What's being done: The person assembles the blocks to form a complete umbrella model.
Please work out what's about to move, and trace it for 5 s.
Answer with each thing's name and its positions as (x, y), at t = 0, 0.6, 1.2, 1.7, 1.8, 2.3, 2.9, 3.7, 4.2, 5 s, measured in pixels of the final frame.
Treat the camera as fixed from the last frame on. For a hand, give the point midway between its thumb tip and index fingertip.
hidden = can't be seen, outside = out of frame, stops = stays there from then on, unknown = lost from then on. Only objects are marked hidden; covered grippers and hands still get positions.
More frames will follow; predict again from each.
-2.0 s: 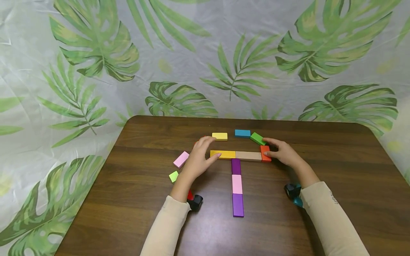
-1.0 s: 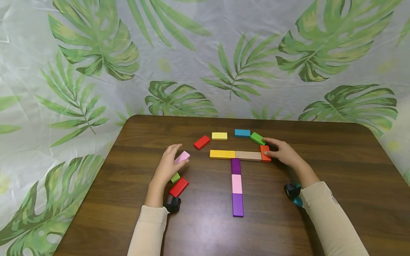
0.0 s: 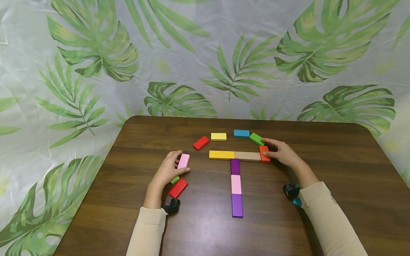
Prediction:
pink rectangular block: (183, 161) (184, 162) (187, 156) (200, 152) (201, 153) (202, 156) (203, 153) stops
left hand: (189, 160) (188, 161) (190, 156) (202, 153) (204, 153) (206, 156) (207, 152) (209, 151) (208, 148) (201, 141)

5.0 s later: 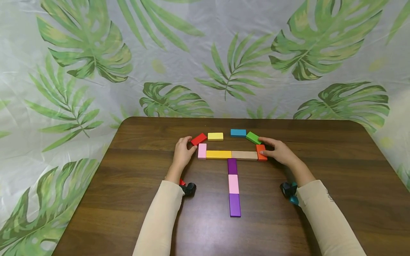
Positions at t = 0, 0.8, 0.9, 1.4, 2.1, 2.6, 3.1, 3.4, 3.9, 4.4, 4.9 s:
red rectangular block: (199, 139) (199, 137) (200, 136) (209, 141) (213, 141) (215, 143) (215, 141) (215, 139) (215, 137) (214, 137) (212, 136)
left hand: (197, 142) (198, 139) (200, 139) (208, 143) (211, 143) (213, 144) (213, 141) (214, 140) (214, 138) (213, 138) (210, 137)

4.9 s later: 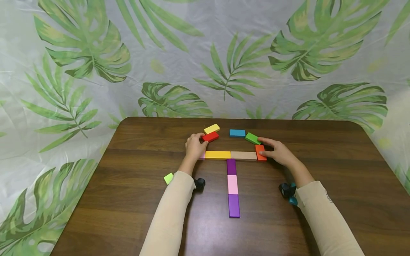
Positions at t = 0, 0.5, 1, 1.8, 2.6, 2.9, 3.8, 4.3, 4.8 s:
left hand: (209, 138) (208, 137) (207, 138) (206, 138) (206, 142) (206, 142) (205, 135) (206, 131) (208, 129)

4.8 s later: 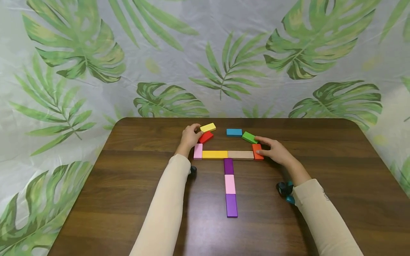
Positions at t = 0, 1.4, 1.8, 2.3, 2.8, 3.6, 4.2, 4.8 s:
light yellow block: (208, 127) (203, 127) (206, 124) (217, 125) (222, 129) (219, 132) stops
left hand: (205, 129) (201, 129) (204, 127) (215, 126) (219, 130) (217, 132) stops

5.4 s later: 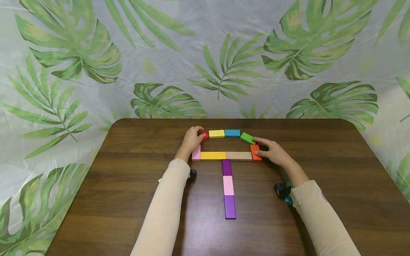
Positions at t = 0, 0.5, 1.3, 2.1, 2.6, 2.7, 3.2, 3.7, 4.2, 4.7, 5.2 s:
glossy red rectangular block: hidden hidden (169, 192) (169, 192) (169, 192) (169, 192) (169, 192) (173, 196) (175, 197) (178, 193) (184, 195)
left hand: (208, 132) (208, 133) (202, 125) (179, 160) (172, 183) (172, 186) (173, 191) (177, 195) (179, 196) (182, 193) (188, 196)
right hand: (255, 145) (255, 145) (257, 138) (276, 152) (289, 170) (291, 173) (296, 183) (295, 188) (294, 190) (292, 190) (281, 199)

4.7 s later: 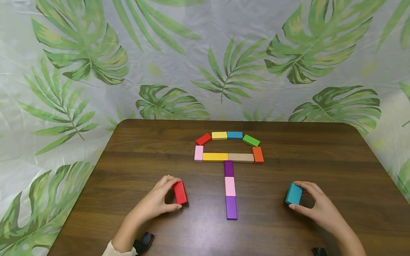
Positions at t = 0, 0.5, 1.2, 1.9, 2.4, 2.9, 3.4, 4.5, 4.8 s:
glossy red rectangular block: (181, 193) (187, 194) (199, 207) (208, 218) (211, 223) stops
teal rectangular block: (293, 194) (283, 201) (251, 222) (238, 233) (234, 236) (232, 237) (231, 236) (228, 233) (228, 232)
left hand: (184, 193) (191, 195) (203, 207) (211, 217) (214, 223) stops
right hand: (293, 192) (282, 200) (250, 221) (236, 231) (232, 234) (231, 235) (233, 235) (230, 233) (230, 231)

